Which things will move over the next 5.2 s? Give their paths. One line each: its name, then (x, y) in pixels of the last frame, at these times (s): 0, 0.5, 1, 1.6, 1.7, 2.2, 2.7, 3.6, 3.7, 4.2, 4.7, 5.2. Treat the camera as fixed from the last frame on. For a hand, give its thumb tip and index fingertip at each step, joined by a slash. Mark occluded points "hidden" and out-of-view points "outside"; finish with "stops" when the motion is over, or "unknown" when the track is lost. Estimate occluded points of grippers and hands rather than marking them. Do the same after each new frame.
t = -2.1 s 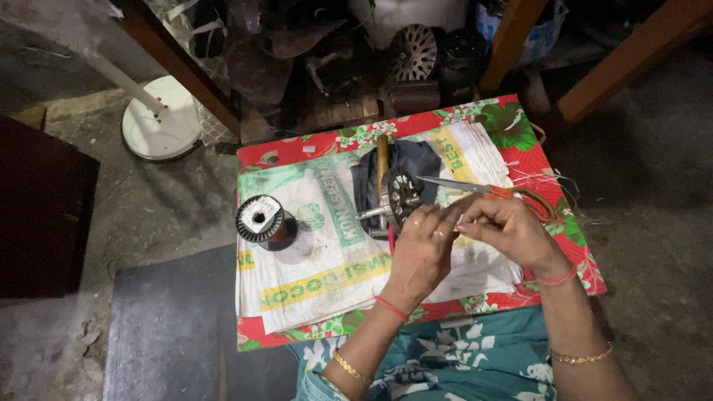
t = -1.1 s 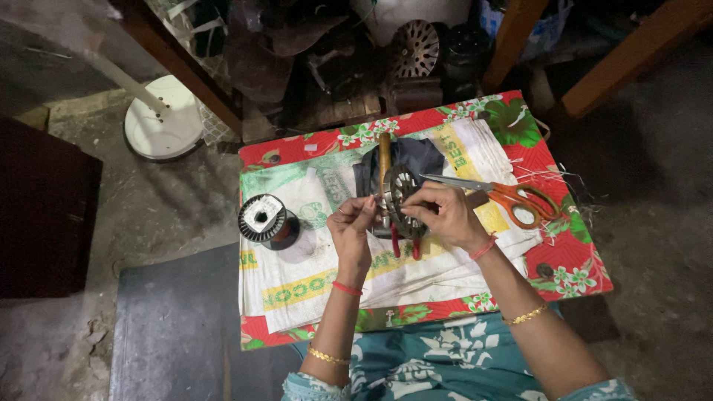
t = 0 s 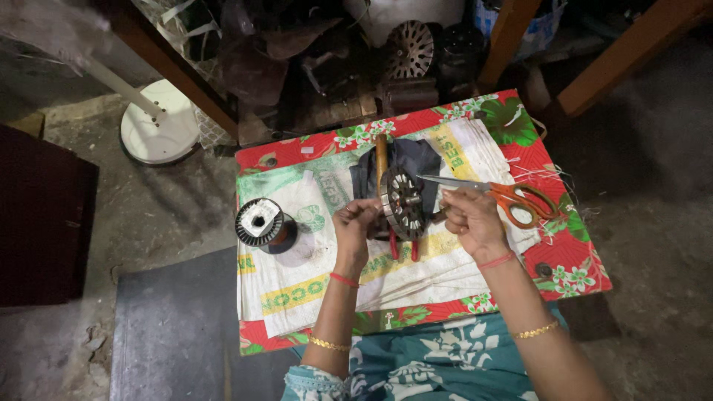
black spool of copper wire: (265, 226) (265, 226) (265, 226) (265, 226) (265, 226) (265, 226) (265, 226) (265, 226) (265, 226) (265, 226) (275, 244) (291, 267)
left hand: (374, 207)/(378, 204) (386, 237)/(385, 236) (398, 262)/(397, 257) (401, 254)/(404, 244) (401, 257)/(403, 246) (390, 302)/(395, 295) (431, 258)/(435, 231) (438, 299)/(450, 281) (446, 304)/(455, 287) (447, 322)/(456, 302) (309, 245)/(286, 206) (319, 275)/(300, 225)
right hand: (450, 198)/(449, 196) (492, 221)/(503, 235) (482, 226)/(492, 240) (493, 213)/(494, 222) (491, 213)/(492, 222) (471, 234)/(480, 246) (467, 276)/(473, 286) (459, 267)/(435, 230) (480, 286)/(441, 237) (423, 238)/(411, 241) (465, 222)/(460, 222) (419, 273)/(433, 213)

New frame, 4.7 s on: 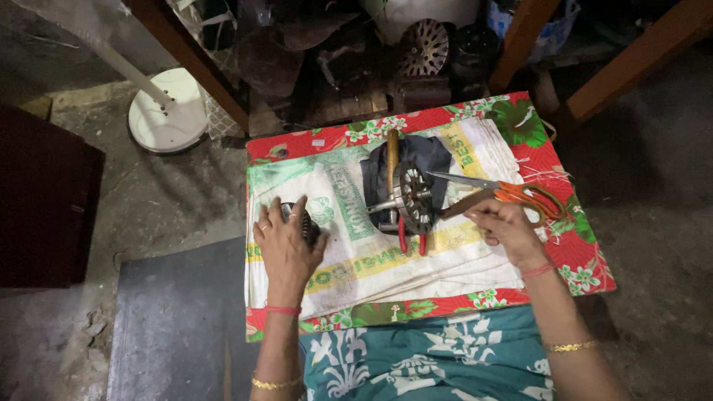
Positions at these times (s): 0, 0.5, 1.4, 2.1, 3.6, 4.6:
black spool of copper wire: (294, 226) (319, 244) (307, 250) (274, 220) (279, 213) (279, 213)
left hand: (320, 234)/(299, 194) (333, 261)/(316, 210) (286, 245)/(294, 206) (249, 216)/(239, 204) (436, 230)/(440, 212) (375, 197)/(379, 203)
right hand: (474, 217)/(469, 217) (433, 261)/(450, 201) (488, 215)/(483, 219) (651, 185)/(638, 194) (457, 223)/(457, 220) (415, 207)/(414, 201)

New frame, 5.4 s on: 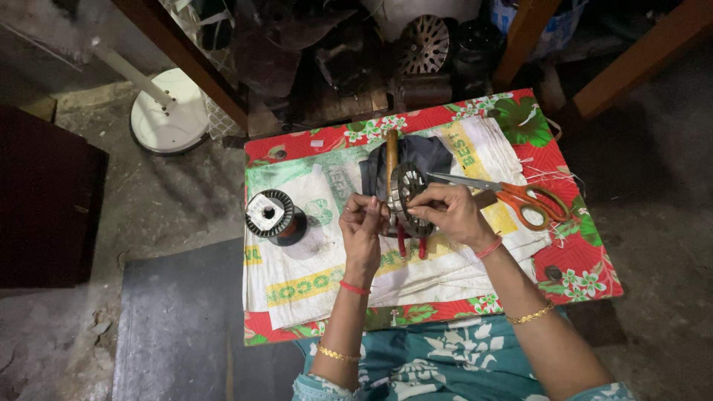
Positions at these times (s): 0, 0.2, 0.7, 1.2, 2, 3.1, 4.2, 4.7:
left hand: (375, 199)/(377, 207) (372, 198)/(375, 205) (376, 196)/(379, 201) (373, 200)/(369, 195) (425, 226)/(428, 226) (381, 197)/(382, 199) (427, 230)/(432, 228) (381, 205)/(385, 206)
right hand: (412, 213)/(412, 208) (417, 210)/(415, 205) (420, 192)/(423, 194) (485, 187)/(488, 188) (431, 222)/(415, 213) (424, 193)/(425, 193) (443, 223)/(429, 204) (417, 215)/(416, 209)

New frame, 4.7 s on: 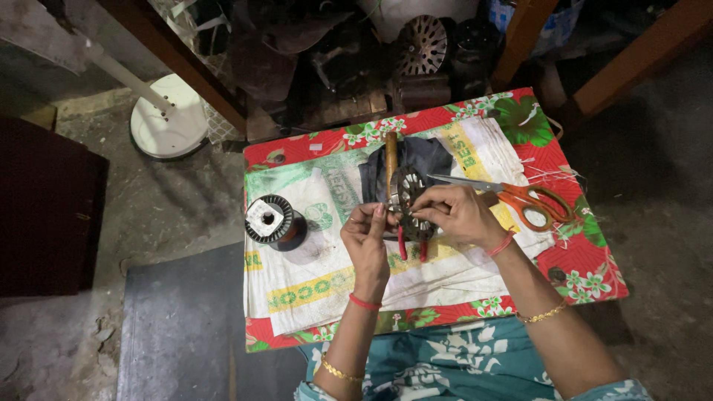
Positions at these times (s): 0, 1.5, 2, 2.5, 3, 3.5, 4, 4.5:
left hand: (381, 206)/(385, 207) (416, 216)/(413, 198) (443, 239)/(443, 238) (380, 203)/(383, 207) (375, 202)/(378, 208) (378, 192)/(381, 197) (380, 193)/(383, 199) (370, 196)/(371, 193)
right hand: (418, 216)/(417, 209) (502, 199)/(502, 197) (451, 230)/(432, 213) (419, 211)/(418, 208) (423, 207)/(424, 206) (428, 189)/(429, 192) (430, 184)/(434, 187) (506, 172)/(505, 173)

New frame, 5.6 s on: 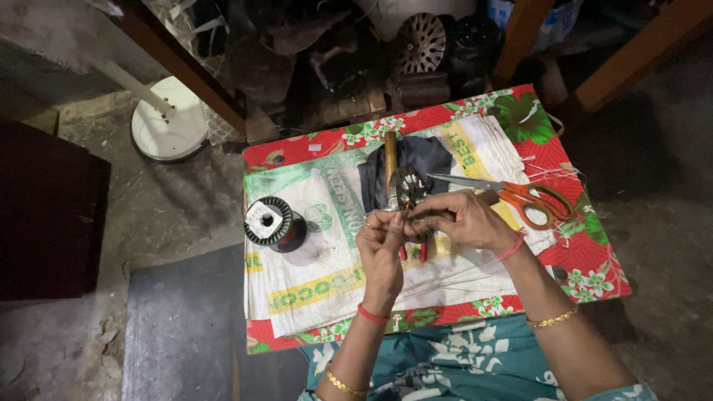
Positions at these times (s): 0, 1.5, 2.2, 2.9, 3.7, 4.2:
left hand: (398, 217)/(401, 219) (381, 199)/(385, 200) (417, 211)/(412, 196) (405, 224)/(408, 229) (378, 209)/(381, 211) (372, 203)/(375, 206)
right hand: (422, 224)/(414, 215) (433, 188)/(436, 190) (508, 193)/(509, 191) (420, 223)/(412, 211) (415, 211)/(414, 206) (416, 205)/(416, 203)

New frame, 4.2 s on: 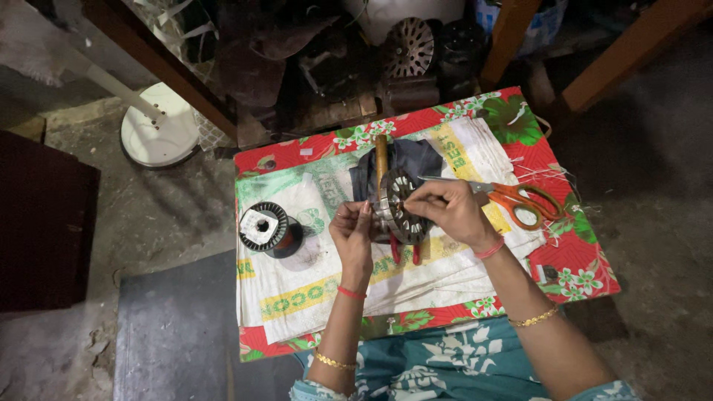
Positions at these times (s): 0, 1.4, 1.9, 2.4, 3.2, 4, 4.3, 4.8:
left hand: (366, 206)/(369, 209) (386, 252)/(382, 249) (379, 236)/(368, 244) (377, 237)/(364, 242) (383, 240)/(359, 212) (385, 242)/(368, 215) stops
right hand: (410, 208)/(410, 206) (473, 198)/(475, 199) (456, 203)/(462, 209) (451, 206)/(460, 212) (451, 208)/(460, 213) (452, 206)/(460, 210) (459, 200)/(467, 196) (420, 205)/(423, 190)

